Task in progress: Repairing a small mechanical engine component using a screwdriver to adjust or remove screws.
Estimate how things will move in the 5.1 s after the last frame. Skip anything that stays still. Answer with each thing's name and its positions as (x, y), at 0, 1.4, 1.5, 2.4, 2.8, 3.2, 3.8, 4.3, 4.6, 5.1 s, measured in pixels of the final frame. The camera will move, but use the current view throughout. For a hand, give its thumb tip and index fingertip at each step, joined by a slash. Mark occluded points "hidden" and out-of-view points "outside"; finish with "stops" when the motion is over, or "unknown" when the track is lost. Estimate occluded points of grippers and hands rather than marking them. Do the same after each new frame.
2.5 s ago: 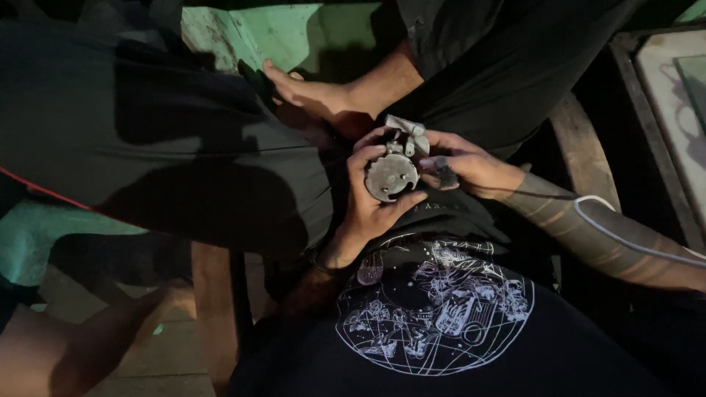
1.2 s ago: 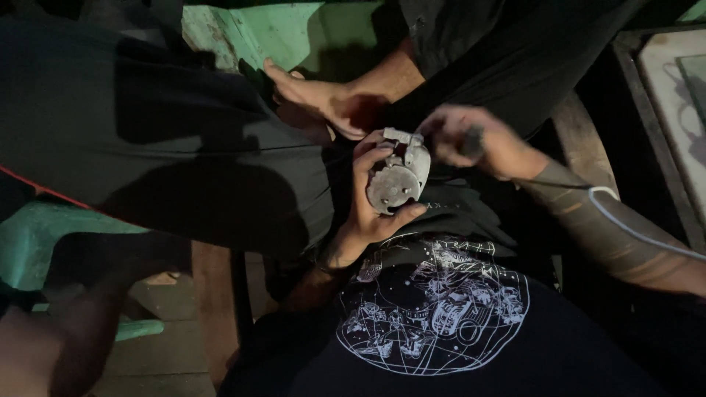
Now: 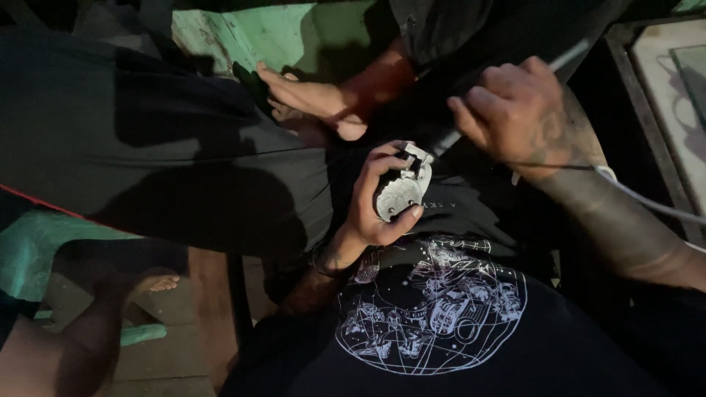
long thin gray metal tool: (511, 98) (496, 97) (490, 117) (499, 97) (483, 117) (489, 97) (489, 98) (479, 114) (475, 118) (487, 102)
right hand: (451, 98)/(486, 117) (439, 99)/(473, 116) (437, 118)/(470, 142) (446, 97)/(483, 118) (424, 125)/(460, 139) (434, 100)/(472, 117) (438, 100)/(472, 118) (421, 124)/(455, 136) (417, 126)/(452, 139) (433, 106)/(469, 123)

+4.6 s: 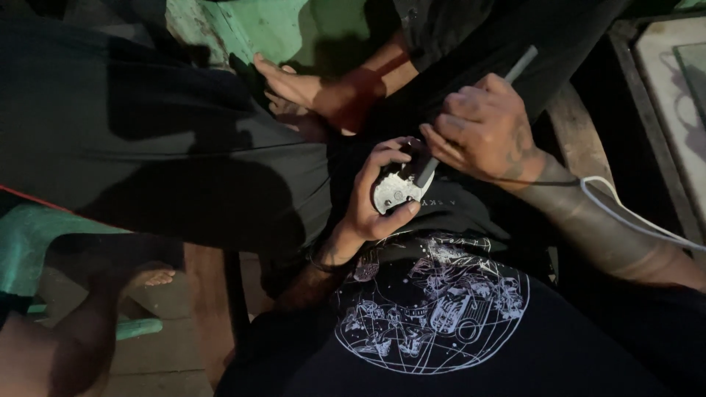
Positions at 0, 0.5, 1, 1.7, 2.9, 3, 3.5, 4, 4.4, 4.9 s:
small silver round metal engine component: (400, 183) (402, 179) (400, 181) (397, 178) (401, 180) (401, 179) (387, 188) (380, 191) stops
long thin gray metal tool: (478, 116) (490, 100) (482, 115) (483, 111) (481, 113) (487, 99) (468, 130) (467, 109) (453, 142) (463, 127)
left hand: (414, 206)/(408, 159) (416, 203)/(404, 157) (418, 205)/(406, 159) (414, 201)/(400, 155) (417, 204)/(403, 154) (416, 203)/(404, 156) (369, 212)/(397, 168) (342, 191)/(387, 167) stops
right hand: (419, 123)/(454, 137) (436, 103)/(471, 121) (424, 120)/(457, 141) (429, 120)/(464, 137) (434, 113)/(471, 133) (437, 100)/(471, 117) (425, 124)/(457, 146) (429, 102)/(456, 123) (408, 147)/(439, 161) (417, 127)/(448, 140)

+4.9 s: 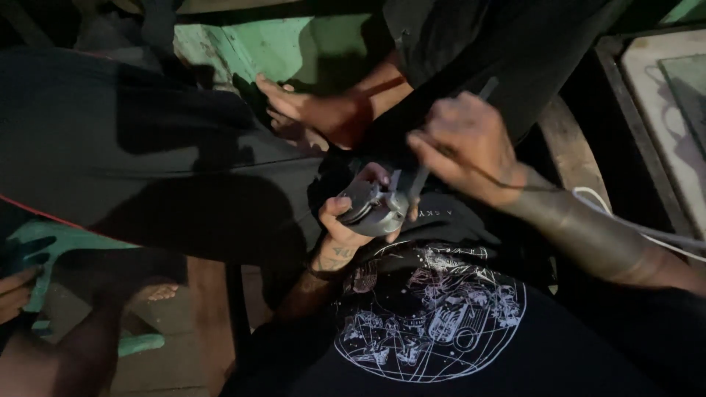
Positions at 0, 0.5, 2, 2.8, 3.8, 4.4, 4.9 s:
small silver round metal engine component: (375, 205) (378, 196) (361, 167) (356, 188) (358, 191) (353, 186) (355, 173)
long thin gray metal tool: (452, 140) (465, 121) (426, 167) (418, 184) (420, 177) (418, 178) (427, 153)
left hand: (340, 201)/(385, 181) (353, 196)/(385, 175) (334, 163)/(357, 152) (351, 201)/(351, 162) (365, 213)/(355, 166) (319, 188)/(353, 159) (329, 169)/(342, 140)
right hand: (408, 141)/(439, 153) (417, 123)/(453, 135) (421, 166)/(416, 147) (418, 181)/(416, 180) (416, 175)/(412, 179) (410, 175)/(406, 177) (419, 166)/(414, 152)

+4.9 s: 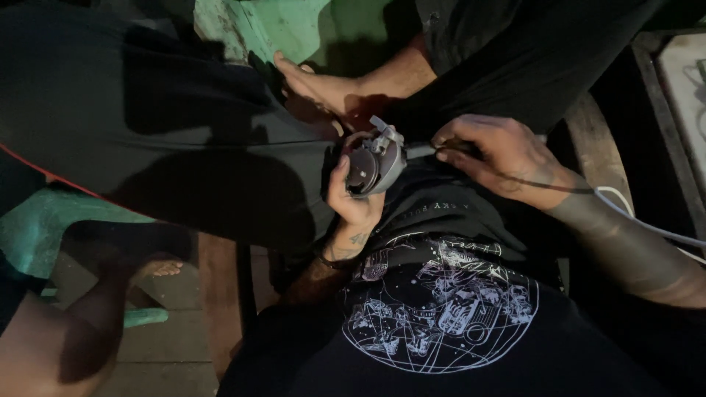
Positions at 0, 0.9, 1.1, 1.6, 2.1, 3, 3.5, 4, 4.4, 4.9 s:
small silver round metal engine component: (373, 162) (385, 172) (386, 175) (386, 173) (388, 179) (391, 176) stops
long thin gray metal tool: (450, 147) (484, 127) (455, 163) (467, 139) (455, 151) (454, 140) (454, 141) (478, 129) (452, 160) (465, 132)
left hand: (348, 157)/(363, 128) (350, 169)/(380, 148) (345, 177)/(386, 153) (342, 168)/(385, 149) (339, 176)/(394, 155) (334, 168)/(390, 150) (335, 156)/(395, 146) (331, 151)/(387, 143) (335, 148)/(385, 142) (334, 156)/(388, 146)
right hand: (441, 159)/(437, 145) (442, 161)/(440, 145) (426, 198)/(412, 183) (432, 170)/(425, 154) (425, 183)/(418, 167) (419, 169)/(428, 163) (421, 176)/(430, 175) (433, 157)/(446, 144) (416, 192)/(427, 186) (426, 157)/(441, 156)

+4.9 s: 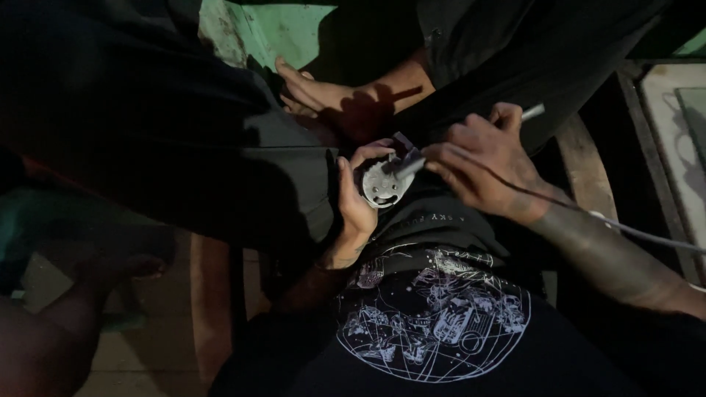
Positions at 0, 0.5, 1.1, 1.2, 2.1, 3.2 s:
small silver round metal engine component: (388, 178) (395, 182) (398, 182) (396, 180) (396, 187) (390, 163)
long thin gray metal tool: (468, 140) (464, 136) (495, 108) (490, 115) (451, 169) (464, 146)
left hand: (335, 158)/(389, 152) (347, 163)/(401, 161) (349, 158)/(404, 166) (345, 155)/(403, 162) (367, 199)/(386, 168) (357, 151)/(396, 141)
right hand: (430, 163)/(443, 163) (437, 169)/(430, 162) (457, 120)/(451, 112) (463, 124)/(459, 108) (446, 165)/(439, 160) (435, 167)/(436, 161)

